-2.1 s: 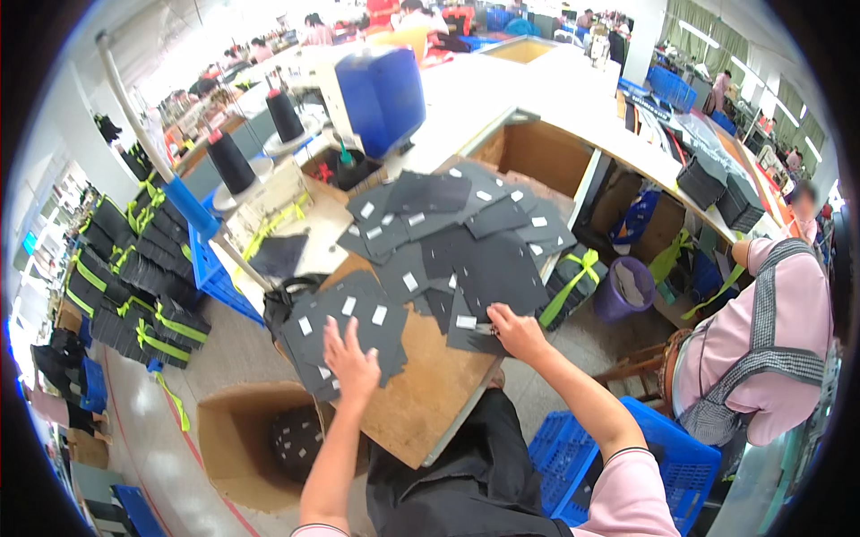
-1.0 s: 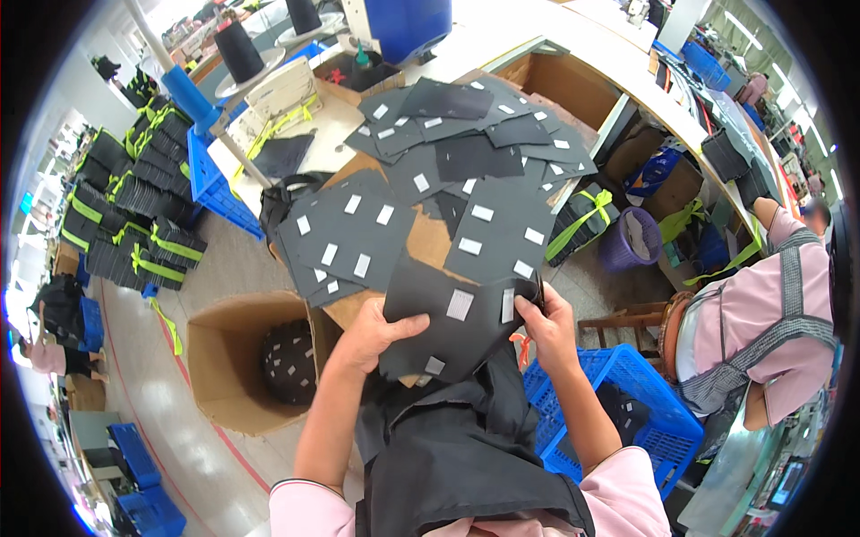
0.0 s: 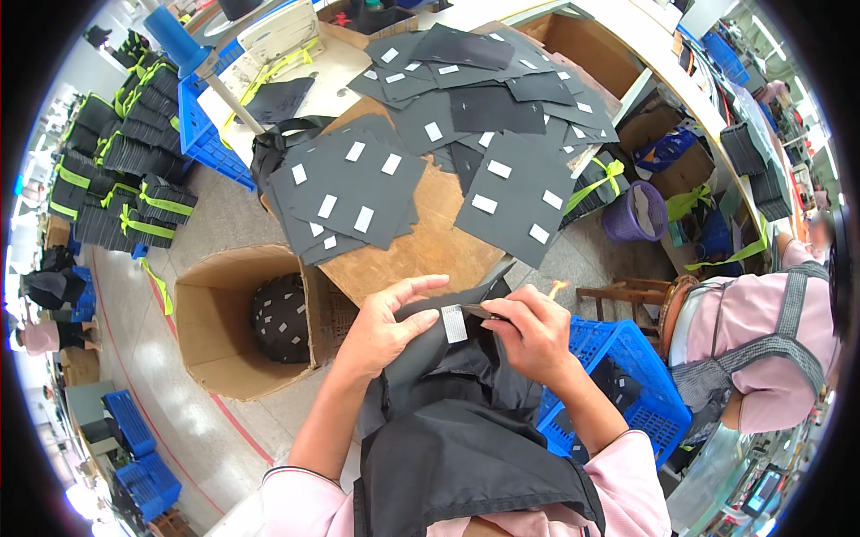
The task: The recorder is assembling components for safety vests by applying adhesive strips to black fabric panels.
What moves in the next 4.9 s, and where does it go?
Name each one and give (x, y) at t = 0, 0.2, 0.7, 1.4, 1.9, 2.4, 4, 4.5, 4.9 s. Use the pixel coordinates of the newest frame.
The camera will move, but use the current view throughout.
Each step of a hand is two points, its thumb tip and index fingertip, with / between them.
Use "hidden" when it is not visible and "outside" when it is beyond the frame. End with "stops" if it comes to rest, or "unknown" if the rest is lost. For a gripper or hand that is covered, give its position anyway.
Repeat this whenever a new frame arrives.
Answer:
black fabric panel with white strips: (427, 342) (427, 345) (436, 345) (439, 354) (434, 357) (432, 357) (413, 292) (426, 339) (425, 340)
thread snips: (489, 314) (487, 321) (516, 292) (501, 342) (488, 340) (492, 335) (507, 275) (485, 322) (474, 317)
left hand: (438, 318)/(444, 284) (438, 320)/(450, 286) (434, 325)/(454, 306) (446, 314)/(455, 303) (446, 319)/(454, 299) (443, 318)/(449, 299) (333, 331)/(277, 282) (442, 325)/(438, 306) (446, 329)/(439, 307)
right hand: (490, 323)/(492, 306) (488, 332)/(492, 311) (507, 307)/(511, 283) (493, 352)/(505, 330) (482, 348)/(492, 329) (486, 343)/(496, 325) (472, 292)/(469, 282) (480, 325)/(489, 301) (474, 325)/(475, 308)

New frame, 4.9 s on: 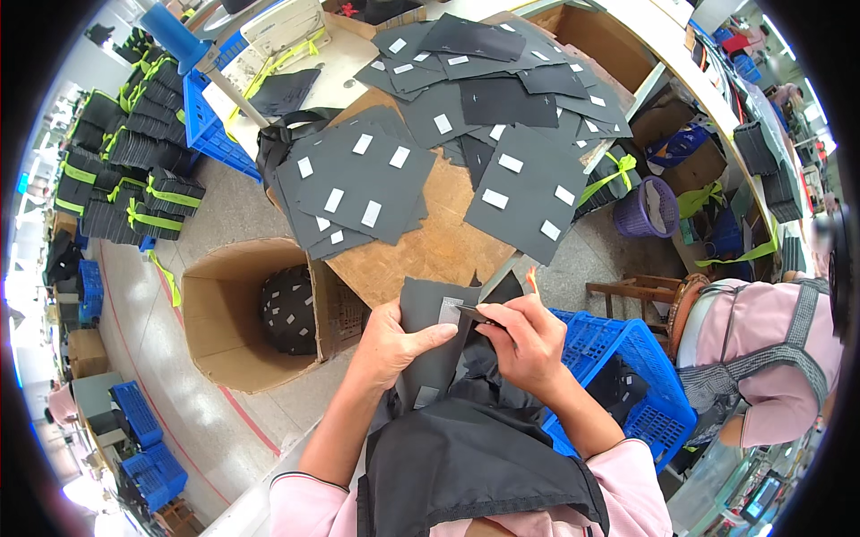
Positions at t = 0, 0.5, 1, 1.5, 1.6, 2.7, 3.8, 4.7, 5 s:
black fabric panel with white strips: (433, 341) (434, 340) (443, 334) (443, 339) (442, 338) (344, 218) (352, 203) stops
black fabric panel with white strips: (527, 192) (527, 192) (527, 192) (527, 192) (527, 192) (527, 192) (465, 327) (458, 337) (457, 337)
thread snips: (484, 317) (506, 300) (505, 313) (484, 317) (490, 314) (563, 267) (548, 286) (513, 309) (544, 299)
left hand: (454, 329)/(447, 306) (439, 321)/(443, 303) (443, 309)/(428, 296) (453, 315)/(434, 300) (450, 316)/(433, 301) (320, 190)/(296, 171) (474, 293)/(482, 279) (476, 307)/(482, 293) (472, 311)/(480, 296)
right hand: (484, 324)/(485, 308) (491, 311)/(492, 269) (495, 324)/(507, 296) (486, 326)/(491, 307) (489, 326)/(493, 307) (546, 256)/(564, 242) (531, 302)/(546, 275) (515, 324)/(522, 302) (524, 311)/(534, 283)

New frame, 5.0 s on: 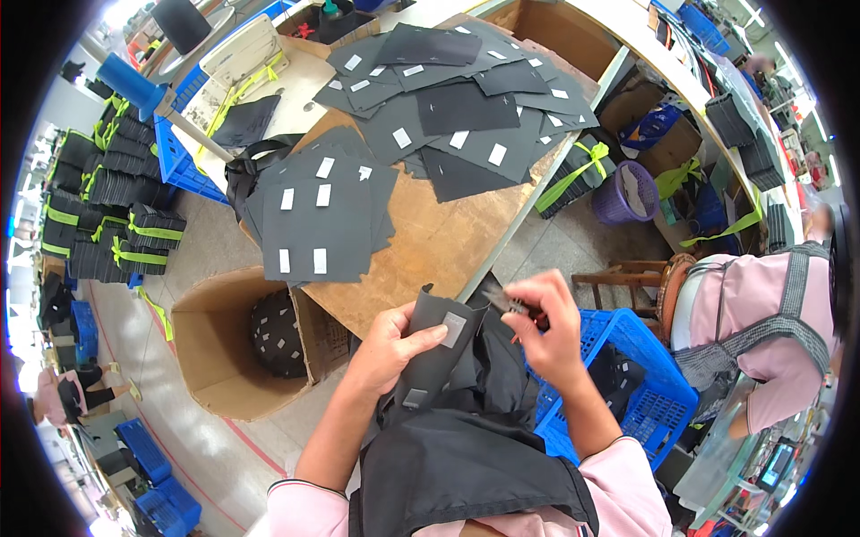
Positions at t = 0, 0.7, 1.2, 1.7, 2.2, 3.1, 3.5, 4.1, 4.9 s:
black fabric panel with white strips: (437, 349) (451, 355) (453, 360) (454, 363) (454, 366) (433, 317) (464, 320) (435, 333) (444, 342)
thread snips: (515, 306) (496, 332) (488, 336) (487, 337) (478, 336) (513, 323) (506, 287) (495, 336) (484, 323)
left hand: (443, 326)/(450, 310) (445, 322)/(439, 296) (447, 331)/(440, 291) (449, 335)/(440, 291) (454, 339)/(447, 294) (412, 302)/(395, 275) (487, 342)/(444, 234) (439, 307)/(428, 286) (444, 313)/(427, 277)
right hand: (496, 320)/(502, 292) (491, 336)/(500, 311) (492, 348)/(495, 329) (496, 349)/(495, 329) (493, 350)/(487, 332) (485, 340)/(490, 332) (477, 307)/(479, 303) (481, 343)/(494, 318) (482, 327)/(484, 310)

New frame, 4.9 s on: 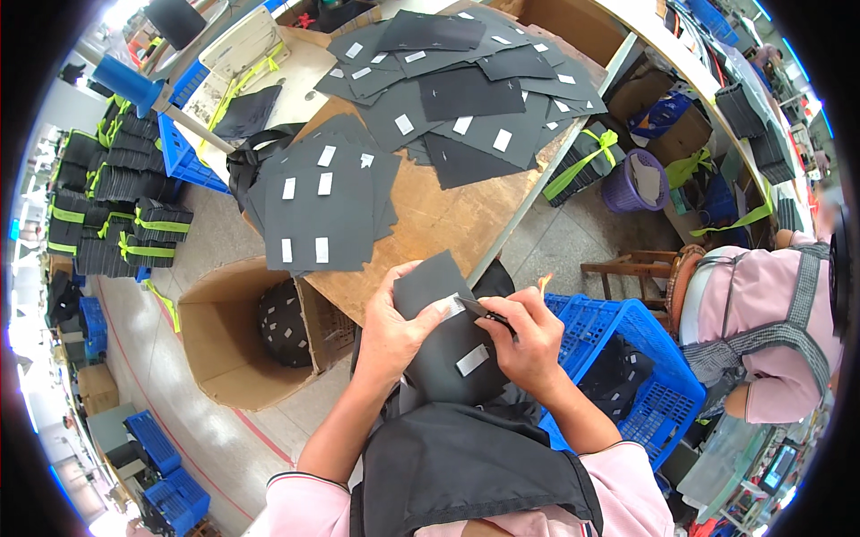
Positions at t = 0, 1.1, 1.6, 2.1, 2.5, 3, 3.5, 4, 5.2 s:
black fabric panel with white strips: (447, 333) (431, 341) (433, 340) (433, 343) (427, 323) (324, 203) (312, 206) stops
black fabric panel with white strips: (470, 95) (470, 95) (470, 95) (470, 95) (470, 95) (470, 95) (466, 89) (473, 85) (405, 338)
thread snips: (488, 314) (496, 295) (470, 315) (466, 316) (480, 302) (483, 144) (471, 114) (481, 103) (466, 303)
left hand: (447, 304)/(430, 267) (415, 290)/(399, 283) (419, 287)/(411, 274) (420, 291)/(413, 274) (402, 275)/(390, 255) (336, 228)/(306, 199) (362, 216)/(320, 183) (411, 264)/(378, 226) (406, 301)/(396, 260)
right hand: (487, 319)/(488, 301) (481, 300)/(494, 267) (468, 324)/(474, 302) (471, 324)/(473, 309) (472, 306)/(476, 288) (493, 145)/(494, 111) (483, 119)/(480, 110) (492, 108)/(488, 91) (457, 310)/(463, 284)

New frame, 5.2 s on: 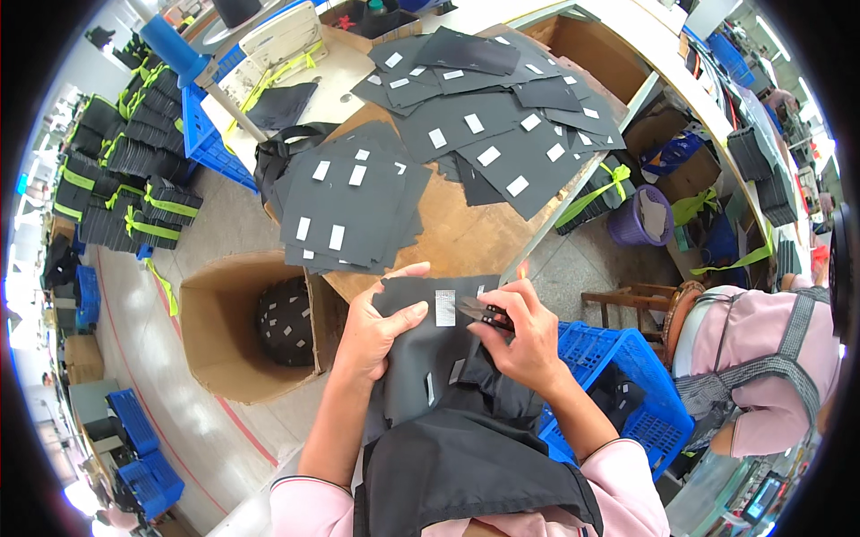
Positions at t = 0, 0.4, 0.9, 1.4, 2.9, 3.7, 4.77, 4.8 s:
black fabric panel with white strips: (430, 342) (431, 348) (439, 346) (433, 351) (473, 357) (474, 368) (457, 296) (458, 297)
thread snips: (486, 314) (485, 317) (508, 325) (493, 319) (504, 344) (514, 354) (522, 316) (515, 314)
left hand: (431, 308)/(422, 268) (437, 315)/(429, 274) (441, 317)/(432, 276) (441, 322)/(435, 278) (444, 323)/(436, 316) (443, 330)/(436, 317) (384, 286)/(378, 285) (386, 289)/(382, 289)
right hand: (476, 321)/(486, 296) (479, 325)/(487, 303) (486, 326)/(501, 306) (488, 328)/(496, 310) (503, 352)/(511, 330) (510, 368)/(514, 343) (500, 336)/(504, 304) (494, 323)/(490, 303)

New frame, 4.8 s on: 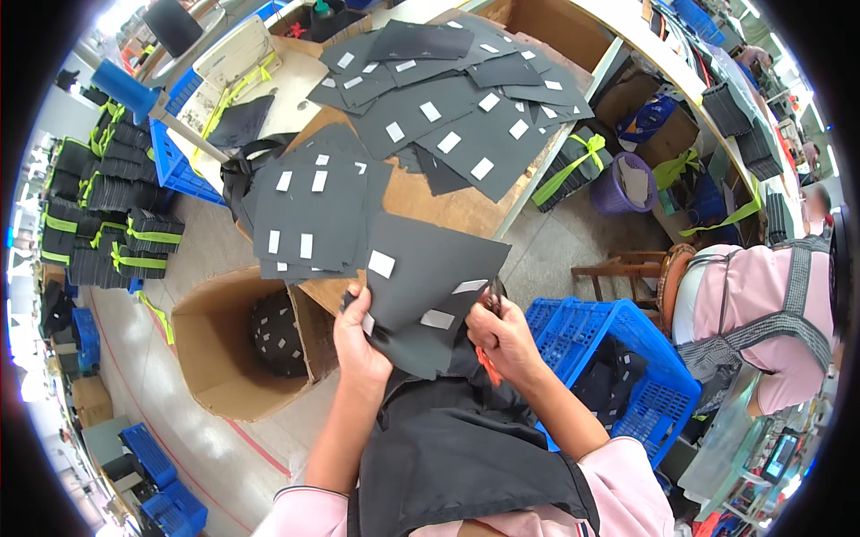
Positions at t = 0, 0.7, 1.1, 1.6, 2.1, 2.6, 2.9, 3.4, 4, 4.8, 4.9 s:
black fabric panel with white strips: (430, 290) (424, 347) (431, 351) (424, 354) (421, 359) (422, 361) (446, 343) (442, 343) (364, 266) (331, 209) (331, 209)
black fabric panel with white strips: (484, 141) (484, 141) (484, 141) (484, 141) (484, 141) (484, 141) (484, 141) (484, 141) (484, 141) (469, 223) (463, 265)
thread snips: (493, 301) (497, 298) (472, 310) (480, 308) (459, 317) (480, 310) (488, 314) (470, 315) (508, 247) (487, 300) (488, 354)
left hand: (362, 291)/(358, 290) (446, 316)/(444, 292) (453, 325)/(445, 297) (447, 328)/(442, 301) (443, 333)/(440, 305) (440, 337)/(437, 314) (433, 305)/(430, 293) (438, 309)/(422, 299) (334, 232)/(315, 213) (376, 236)/(437, 251) (349, 233)/(412, 239)
right hand: (472, 313)/(467, 292) (480, 312)/(490, 287) (475, 320)/(476, 301) (475, 317)/(475, 297) (468, 329)/(463, 304) (477, 325)/(480, 299) (470, 327)/(480, 317) (475, 325)/(478, 304) (495, 260)/(507, 234) (498, 293)/(490, 279) (492, 342)/(485, 332)

